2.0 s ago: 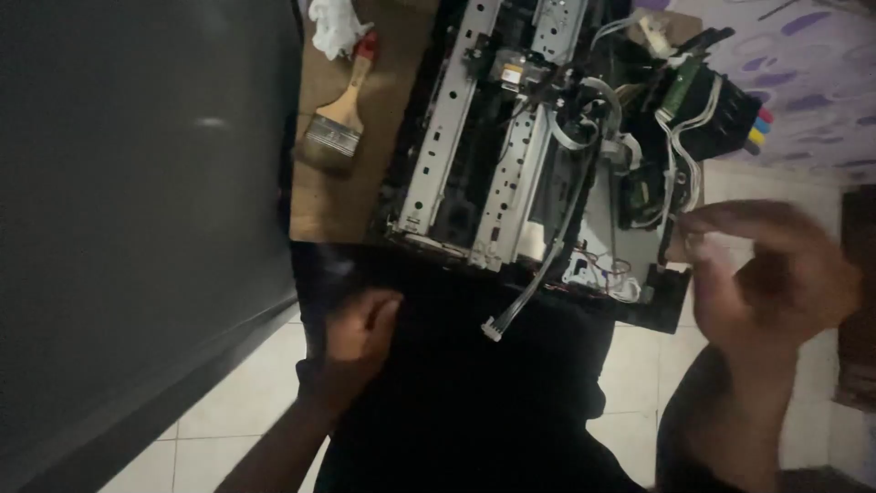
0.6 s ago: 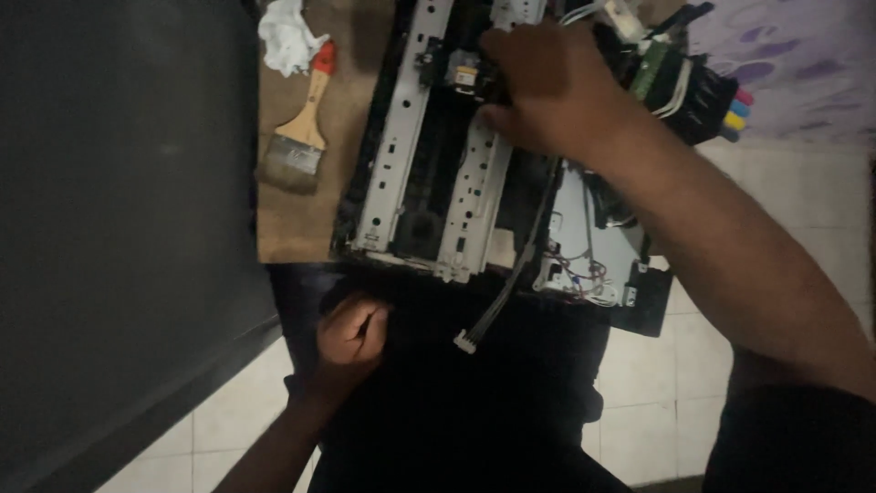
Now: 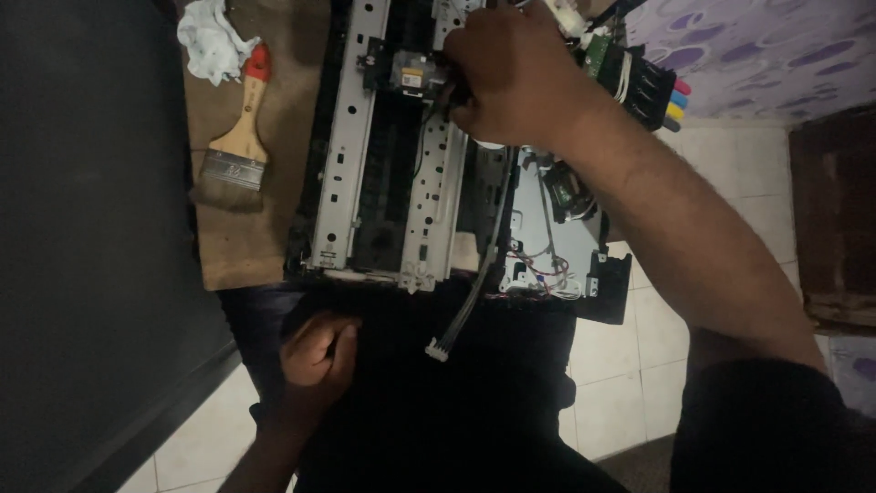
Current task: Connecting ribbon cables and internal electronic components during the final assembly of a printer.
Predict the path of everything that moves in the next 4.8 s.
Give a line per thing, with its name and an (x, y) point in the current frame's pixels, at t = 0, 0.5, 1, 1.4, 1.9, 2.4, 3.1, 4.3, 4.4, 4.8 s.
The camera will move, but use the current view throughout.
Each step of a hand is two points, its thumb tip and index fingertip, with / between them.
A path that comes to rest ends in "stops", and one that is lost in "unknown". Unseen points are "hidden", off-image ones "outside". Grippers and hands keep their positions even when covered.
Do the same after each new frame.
black printer carriage module: (415, 74) (429, 64) (586, 36) (667, 156) (655, 166) (625, 178) (464, 162) (506, 187) (514, 187) (520, 206)
thin black drive belt: (427, 120) (434, 116) (584, 143) (808, 182) (792, 187) (748, 208) (394, 262) (460, 246) (468, 315) (476, 253)
left hand: (351, 331)/(356, 327) (349, 332)/(354, 326) (300, 356)/(314, 352) (370, 359)/(382, 330) (439, 360)/(442, 287) (441, 363)/(444, 285) (419, 296)/(423, 323) (485, 318)/(477, 318) (508, 313)/(502, 302) (505, 324)/(478, 249)
right hand: (466, 94)/(459, 63) (471, 93)/(479, 61) (684, 82)/(616, 92) (768, 209)/(671, 200) (744, 213)/(642, 190) (709, 228)/(621, 200) (491, 237)/(521, 177) (489, 244)/(611, 220) (497, 252)/(622, 230) (500, 278)/(626, 252)

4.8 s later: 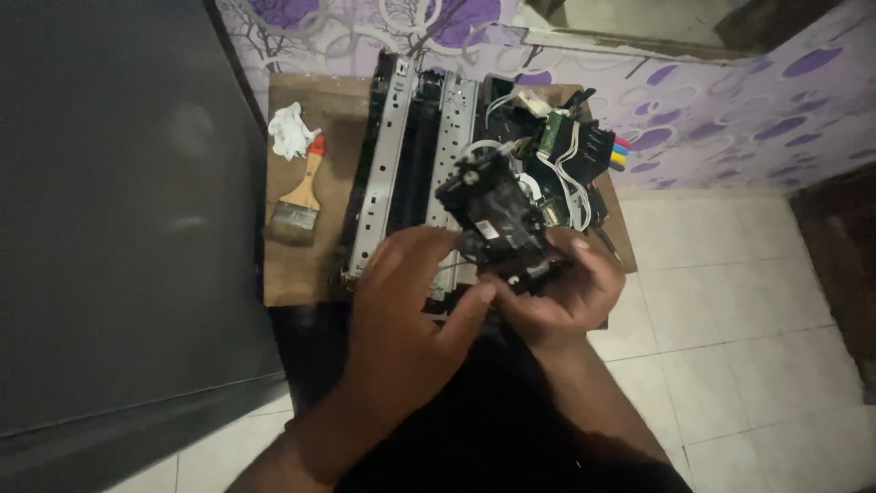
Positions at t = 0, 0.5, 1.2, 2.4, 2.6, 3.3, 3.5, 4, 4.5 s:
black printer carriage module: (500, 222) (455, 215) (432, 218) (466, 244) (454, 257) (435, 264) (427, 265) (432, 264) (428, 275)
thin black drive belt: (468, 257) hidden hidden (431, 288) (436, 275) (448, 241) (452, 231) stops
left hand: (484, 295)/(461, 240) (462, 260)/(446, 254) (430, 264)/(427, 275) (438, 332)/(418, 270) (401, 270)/(377, 225) (407, 257)/(389, 257) (401, 257)/(386, 255) (396, 256)/(386, 260) (388, 268)/(382, 258)
right hand: (492, 283)/(583, 251) (469, 300)/(492, 221) (485, 258)/(474, 243) (470, 276)/(473, 234) (456, 292)/(461, 263) (437, 294)/(440, 245) (462, 269)/(471, 226) (488, 302)/(481, 284) (476, 308)/(474, 259)

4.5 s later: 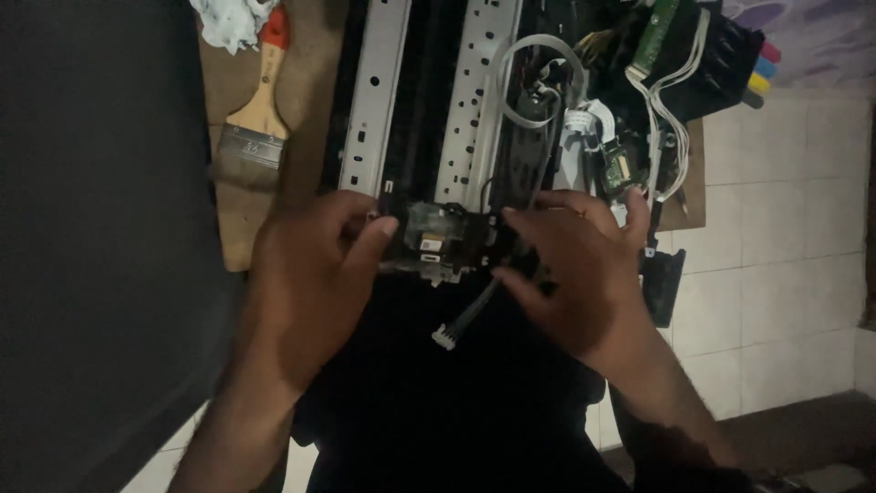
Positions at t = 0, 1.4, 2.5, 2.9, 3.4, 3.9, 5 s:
black printer carriage module: (441, 237) (425, 226) (411, 232) (411, 232) (411, 227) (415, 226) (417, 232)
thin black drive belt: (487, 192) (474, 173) (461, 191) stops
left hand: (385, 232)/(376, 213) (374, 225)/(363, 205) (353, 219)/(353, 207) (354, 221)/(354, 206) (361, 225)/(353, 199) (366, 224)/(356, 207) (367, 228)/(357, 208)
right hand: (502, 277)/(506, 215) (486, 164)/(475, 147) (477, 275)/(454, 214) (472, 273)/(444, 211) (445, 285)/(418, 264) (423, 307)/(412, 291) (522, 310)/(521, 321)

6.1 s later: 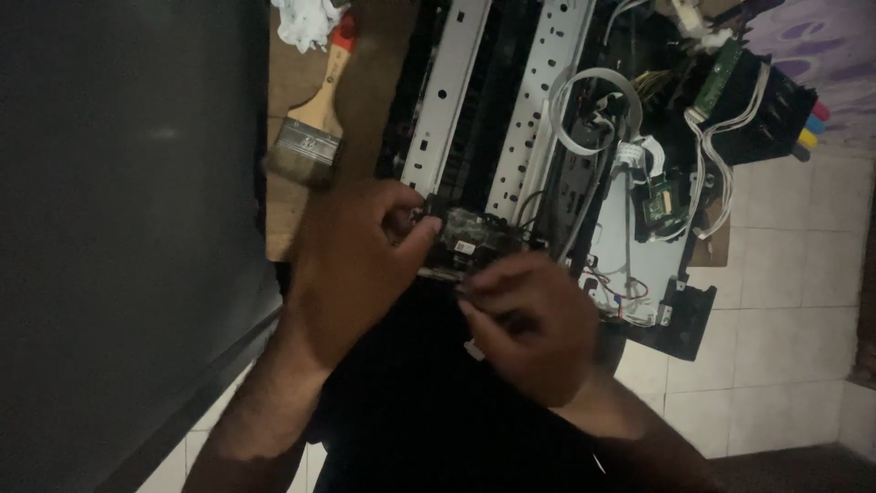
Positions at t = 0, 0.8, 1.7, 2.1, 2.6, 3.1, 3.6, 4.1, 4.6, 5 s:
black printer carriage module: (472, 240) (475, 242) (467, 250) (465, 253) (462, 258) (465, 259) (469, 261) (468, 261) (473, 250) (486, 209)
left hand: (429, 230)/(417, 212) (428, 230)/(420, 213) (417, 236)/(406, 250) (412, 241)/(407, 216) (407, 238)/(404, 243) (413, 229)/(399, 251) (418, 224)/(407, 247) (421, 232)/(412, 243) (425, 214)/(417, 223) (431, 201)/(421, 172)
right hand: (468, 305)/(488, 308) (564, 322)/(537, 268) (526, 306)/(532, 266) (526, 311)/(527, 275) (522, 317)/(518, 265) (528, 330)/(512, 263) (532, 334)/(513, 271) (545, 347)/(525, 260) (533, 312)/(523, 247) (538, 269)/(557, 213)

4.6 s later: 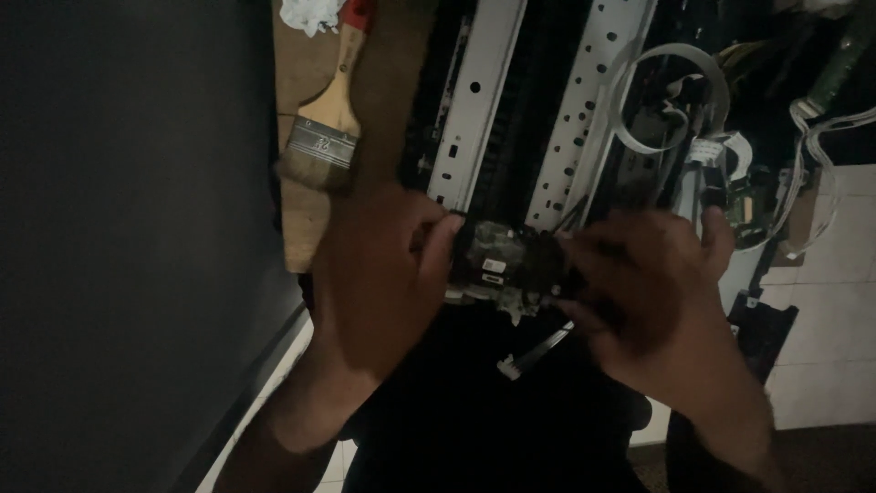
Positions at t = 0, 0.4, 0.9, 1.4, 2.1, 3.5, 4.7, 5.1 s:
black printer carriage module: (504, 259) (525, 216) (545, 199) (533, 181) (548, 189) (526, 189) (545, 223) (545, 223)
thin black drive belt: (574, 214) (574, 214) (574, 214) hidden hidden hidden (624, 148) (648, 111)
left hand: (449, 221)/(440, 232) (456, 212)/(444, 178) (550, 269)/(536, 237) (542, 223)/(517, 207) (553, 233)/(529, 213) (535, 231)/(532, 224) (562, 359)/(550, 346) (551, 369)/(557, 324)
right hand: (569, 323)/(560, 252) (577, 277)/(602, 216) (642, 348)/(654, 317) (567, 175)/(551, 167) (589, 179)/(586, 167) (604, 213)/(586, 190) (695, 33)/(713, 43) outside

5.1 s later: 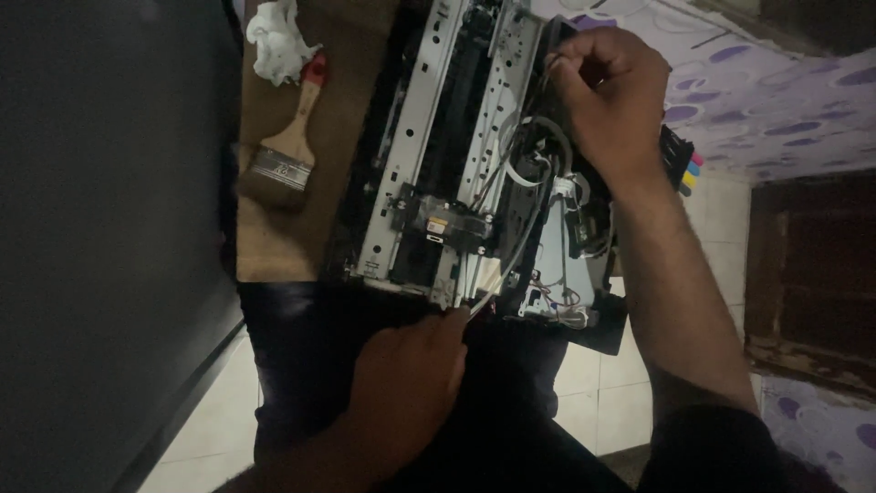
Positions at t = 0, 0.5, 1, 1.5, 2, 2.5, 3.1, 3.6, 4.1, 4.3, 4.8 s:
thin black drive belt: (505, 157) (508, 155) (499, 161) (502, 168) (498, 167) (493, 170) (496, 168) (490, 169) (486, 150) (482, 147) (487, 137)
left hand: (457, 355)/(460, 318) (448, 355)/(441, 302) (476, 355)/(469, 347) (443, 344)/(435, 322) (444, 328)/(435, 315) (441, 321)/(433, 306) (454, 293)/(436, 313) (445, 293)/(431, 293) (444, 315)/(426, 280) (443, 316)/(424, 290) (445, 315)/(431, 303)
right hand: (557, 65)/(560, 63) (553, 65)/(551, 71) (555, 52)/(556, 56) (586, 37)/(581, 37) (578, 29)/(583, 25) (575, 41)/(574, 46) (549, 114)/(550, 114) (600, 57)/(600, 56) unknown

